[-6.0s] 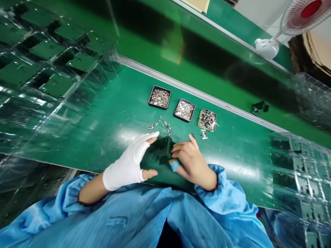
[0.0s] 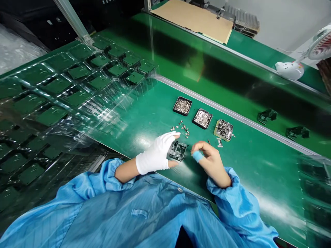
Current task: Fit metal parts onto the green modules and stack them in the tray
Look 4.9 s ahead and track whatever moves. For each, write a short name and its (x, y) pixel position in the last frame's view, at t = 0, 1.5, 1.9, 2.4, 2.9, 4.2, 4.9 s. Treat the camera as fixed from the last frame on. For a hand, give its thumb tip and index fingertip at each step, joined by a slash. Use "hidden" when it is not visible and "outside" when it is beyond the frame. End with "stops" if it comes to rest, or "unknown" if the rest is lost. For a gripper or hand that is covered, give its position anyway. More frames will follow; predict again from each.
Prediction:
left hand: (181, 164)/(182, 145) (179, 152)/(186, 141) (180, 149)/(184, 144) (175, 151)/(178, 137) (168, 135)/(170, 132) (186, 142)/(183, 145) (176, 152)/(181, 140)
right hand: (191, 153)/(191, 156) (188, 148)/(186, 149) (186, 149)/(185, 151) (218, 140)/(216, 140) (206, 123)/(200, 122) (184, 145)/(186, 148) (186, 148)/(184, 150)

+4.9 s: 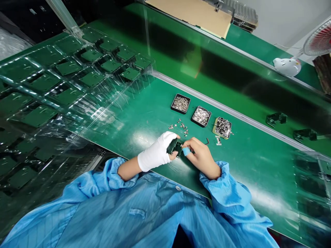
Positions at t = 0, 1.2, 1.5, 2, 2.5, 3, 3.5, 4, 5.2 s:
black L-shaped hex key: (207, 142) (207, 142) (207, 142) (207, 142) (207, 142) (207, 142) (207, 142) (207, 142) (191, 150)
left hand: (175, 151)/(180, 139) (178, 155)/(180, 141) (178, 153)/(177, 137) (176, 151)/(174, 133) (189, 165)/(178, 170) (175, 160)/(171, 164) (174, 152)/(177, 137) (172, 154)/(179, 140) (175, 163)/(176, 143)
right hand: (185, 147)/(183, 149) (188, 147)/(186, 149) (190, 142)/(189, 144) (199, 160)/(192, 159) (188, 168)/(179, 165) (184, 163)/(179, 164) (184, 144)/(182, 147) (185, 146)/(182, 146) (200, 149)/(195, 149)

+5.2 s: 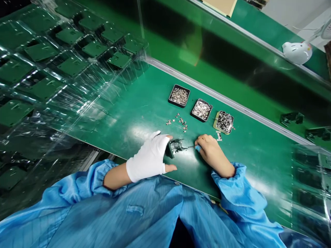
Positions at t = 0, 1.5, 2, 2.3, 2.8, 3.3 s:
green plastic module: (174, 147) (177, 147) (180, 153) (180, 153) (185, 155) (179, 153)
black L-shaped hex key: (191, 147) (205, 142) stops
left hand: (174, 161)/(174, 141) (176, 160)/(175, 138) (174, 158)/(181, 144) (175, 159)/(179, 142) (181, 154)/(180, 153) (178, 148)/(184, 144)
right hand: (200, 145)/(194, 145) (191, 146)/(189, 146) (222, 142)/(217, 140) (220, 143)/(218, 143) (190, 154)/(186, 154) (185, 148)/(183, 148)

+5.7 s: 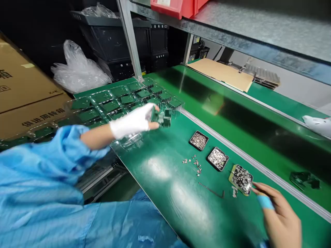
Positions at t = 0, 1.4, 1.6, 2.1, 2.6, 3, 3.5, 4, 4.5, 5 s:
green plastic module: (162, 117) (191, 192) (191, 192) (191, 192) (189, 192) (188, 193) (188, 194) (190, 191) (188, 187) (189, 186)
left hand: (159, 125)/(160, 114) (192, 159)/(191, 161) (198, 174)/(194, 174) (197, 193)/(192, 188) (187, 202)/(193, 180) (187, 200)/(194, 188) (187, 204)/(195, 189) (192, 191)/(197, 187) (186, 194)/(192, 178) (184, 170)/(186, 166)

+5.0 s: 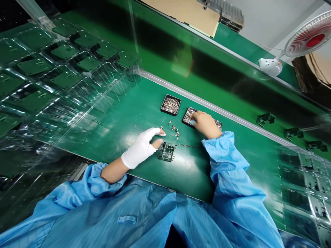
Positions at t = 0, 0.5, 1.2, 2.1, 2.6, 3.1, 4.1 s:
left hand: (161, 139)/(163, 134) (161, 139)/(164, 138) (175, 156)/(169, 158) (169, 164)/(167, 166) (169, 157)/(172, 144) (168, 160)/(173, 149) (169, 154)/(169, 139)
right hand: (197, 122)/(192, 120) (194, 117)/(192, 118) (174, 153)/(174, 152) (171, 168)/(173, 168) (179, 154)/(176, 156) (178, 155)/(175, 156) (181, 149)/(178, 150)

